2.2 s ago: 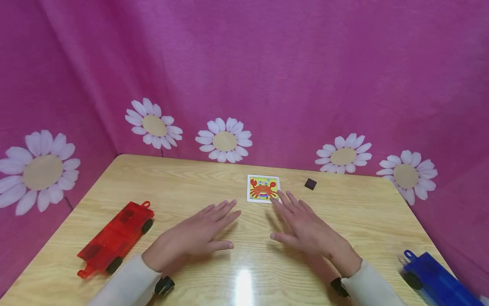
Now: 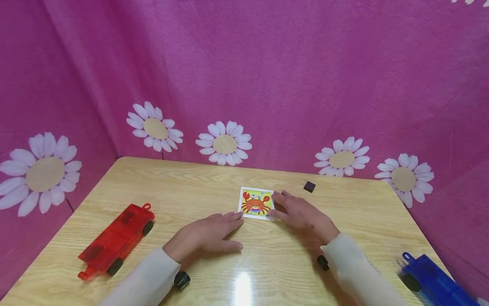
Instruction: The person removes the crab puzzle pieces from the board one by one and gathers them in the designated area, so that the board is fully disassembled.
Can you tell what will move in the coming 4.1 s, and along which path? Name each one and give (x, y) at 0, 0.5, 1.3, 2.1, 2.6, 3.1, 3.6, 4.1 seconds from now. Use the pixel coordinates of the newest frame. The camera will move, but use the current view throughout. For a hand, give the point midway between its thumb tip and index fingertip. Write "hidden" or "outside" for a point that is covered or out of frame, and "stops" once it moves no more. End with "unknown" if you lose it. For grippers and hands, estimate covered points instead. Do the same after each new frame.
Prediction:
white crab puzzle board: (256, 203) (248, 218) (243, 245) stops
yellow puzzle piece with red claw: (247, 195) (247, 195) (247, 195) (247, 195) (247, 195) (247, 195) (247, 195) (232, 234)
left hand: (246, 230) (239, 250) (232, 291) (245, 281) (262, 272) stops
right hand: (272, 201) (267, 217) (264, 242) (266, 231) (248, 220) (242, 222) stops

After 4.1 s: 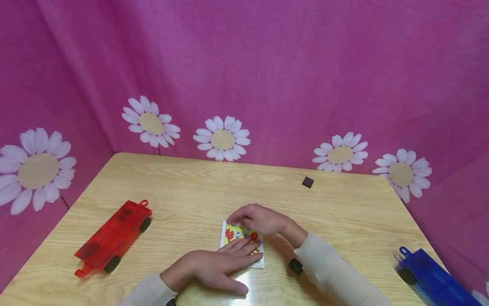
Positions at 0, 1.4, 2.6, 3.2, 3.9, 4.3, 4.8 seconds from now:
yellow puzzle piece with red claw: (231, 231) (231, 231) (292, 227) (292, 229) stops
right hand: (239, 219) (234, 219) (289, 216) (289, 217) (249, 216) (240, 224) (239, 224)

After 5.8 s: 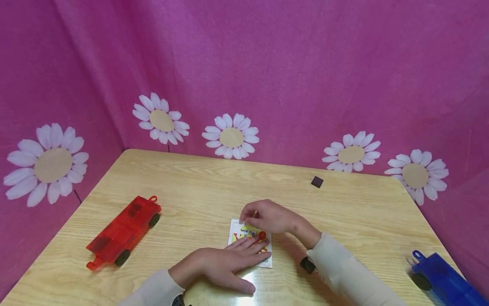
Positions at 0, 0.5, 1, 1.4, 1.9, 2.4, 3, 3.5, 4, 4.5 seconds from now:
yellow puzzle piece with crab eyes: (250, 229) (250, 227) (271, 217) (300, 219) (326, 226) stops
right hand: (247, 220) (250, 217) (269, 208) (297, 210) (321, 217) (323, 220) (298, 214) (265, 225) stops

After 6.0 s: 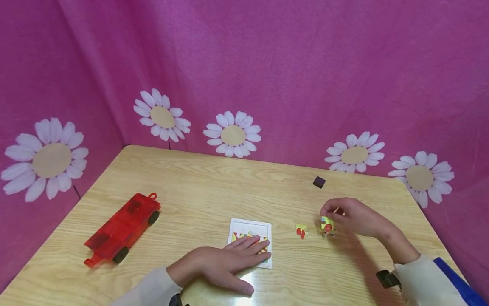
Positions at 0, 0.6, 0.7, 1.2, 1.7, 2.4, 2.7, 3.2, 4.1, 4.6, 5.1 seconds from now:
yellow puzzle piece with round red claw: (327, 224) (355, 233) stops
right hand: (323, 214) (349, 223) (349, 223) (349, 222) (333, 212) (262, 223) (245, 227) (243, 228) stops

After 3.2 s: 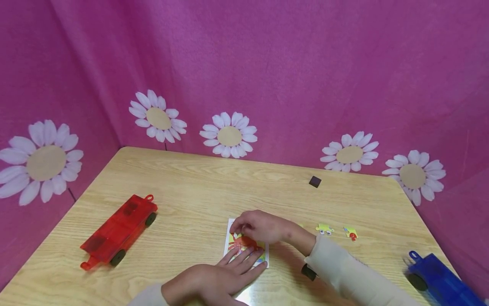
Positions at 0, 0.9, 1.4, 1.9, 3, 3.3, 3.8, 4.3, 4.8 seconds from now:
yellow puzzle piece with crab legs: (236, 240) (235, 240) (235, 239) (236, 239) (273, 233) (293, 238) (302, 251) (302, 253) (305, 256)
right hand: (240, 228) (238, 229) (238, 229) (237, 229) (272, 222) (291, 226) (297, 240) stops

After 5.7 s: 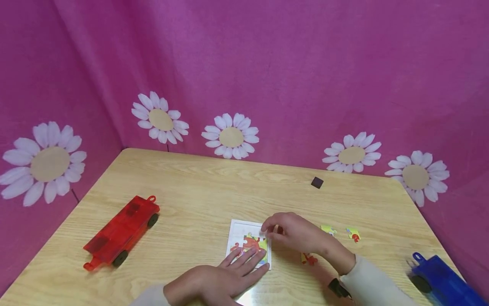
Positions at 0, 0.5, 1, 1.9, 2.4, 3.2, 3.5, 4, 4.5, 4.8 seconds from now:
orange crab body puzzle piece: (251, 242) (251, 242) (251, 242) (251, 242) (251, 241) (252, 240) (263, 227) (320, 231) (335, 259) (336, 259)
right hand: (267, 230) (256, 231) (256, 228) (254, 228) (256, 230) (251, 226) (267, 215) (320, 217) (333, 242) (332, 242)

